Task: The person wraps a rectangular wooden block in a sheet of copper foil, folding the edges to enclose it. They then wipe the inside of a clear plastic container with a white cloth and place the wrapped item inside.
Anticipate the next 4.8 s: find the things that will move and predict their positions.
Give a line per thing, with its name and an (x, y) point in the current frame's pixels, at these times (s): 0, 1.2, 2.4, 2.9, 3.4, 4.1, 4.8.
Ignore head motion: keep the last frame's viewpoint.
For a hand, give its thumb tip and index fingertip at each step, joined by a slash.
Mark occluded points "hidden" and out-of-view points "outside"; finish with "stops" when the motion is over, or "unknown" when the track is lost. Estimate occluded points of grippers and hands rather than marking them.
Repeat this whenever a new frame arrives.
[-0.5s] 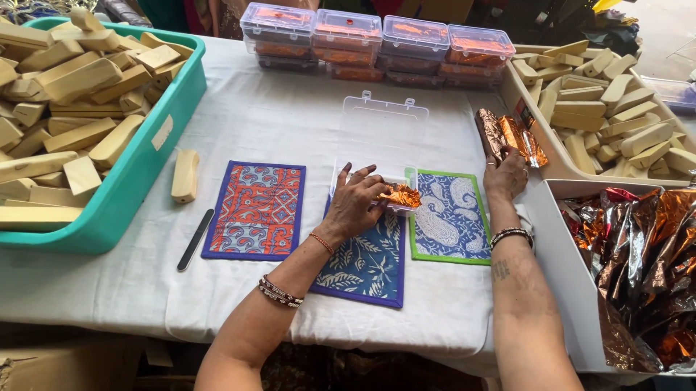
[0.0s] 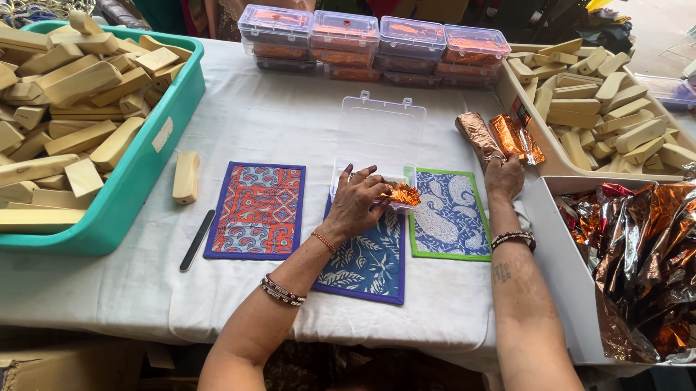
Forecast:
dark copper foil packet: (478, 138) (455, 133) (392, 183) (386, 187) (391, 180) (408, 162) (404, 188)
clear plastic hinged container: (376, 189) (366, 192) (382, 193) (382, 193) (382, 193) (382, 193) (403, 199)
orange foil packet: (400, 194) (397, 196) hidden hidden hidden (410, 199) (400, 209)
left hand: (389, 204)/(389, 193) (390, 206)/(392, 187) (380, 189)/(376, 171) (368, 172)/(362, 172) (379, 179)/(361, 156) (390, 204)/(393, 202) (381, 188)/(378, 179)
right hand: (499, 153)/(503, 155) (477, 156)/(479, 149) (425, 183)/(417, 172) (398, 217)/(401, 182) (409, 203)/(414, 177) (429, 180)/(438, 164) (415, 189)/(423, 180)

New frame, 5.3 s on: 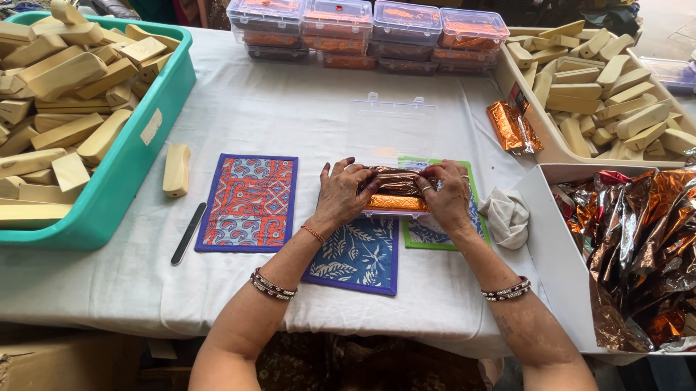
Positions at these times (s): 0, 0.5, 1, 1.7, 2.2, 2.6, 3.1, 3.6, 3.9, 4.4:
dark copper foil packet: (396, 181) (387, 179) (393, 182) (389, 185) (393, 187) (392, 187) (388, 181) (391, 179) (392, 179) (387, 167)
clear plastic hinged container: (391, 193) (389, 192) (393, 197) (393, 197) (396, 197) (392, 196) (386, 189) (390, 187) (390, 187) (385, 176)
orange foil packet: (395, 202) (392, 202) (398, 206) (398, 208) (398, 207) (392, 206) (387, 198) (391, 195) (394, 196) (386, 189)
left hand: (378, 184)/(374, 176) (342, 154)/(334, 142) (346, 153)/(363, 157) (346, 155)/(365, 161) (369, 198)/(376, 174) (387, 223)/(385, 181) (382, 217)/(375, 167) (380, 211)/(364, 158) (374, 186)/(345, 161) (357, 164)/(340, 138)
right hand: (417, 179)/(425, 174) (422, 172)/(421, 180) (474, 155)/(445, 161) (460, 164)/(444, 149) (444, 162)/(426, 166) (410, 180)/(409, 172) (403, 188)/(408, 171) (409, 181)/(417, 161) (419, 174)/(439, 162) (421, 173)/(439, 148)

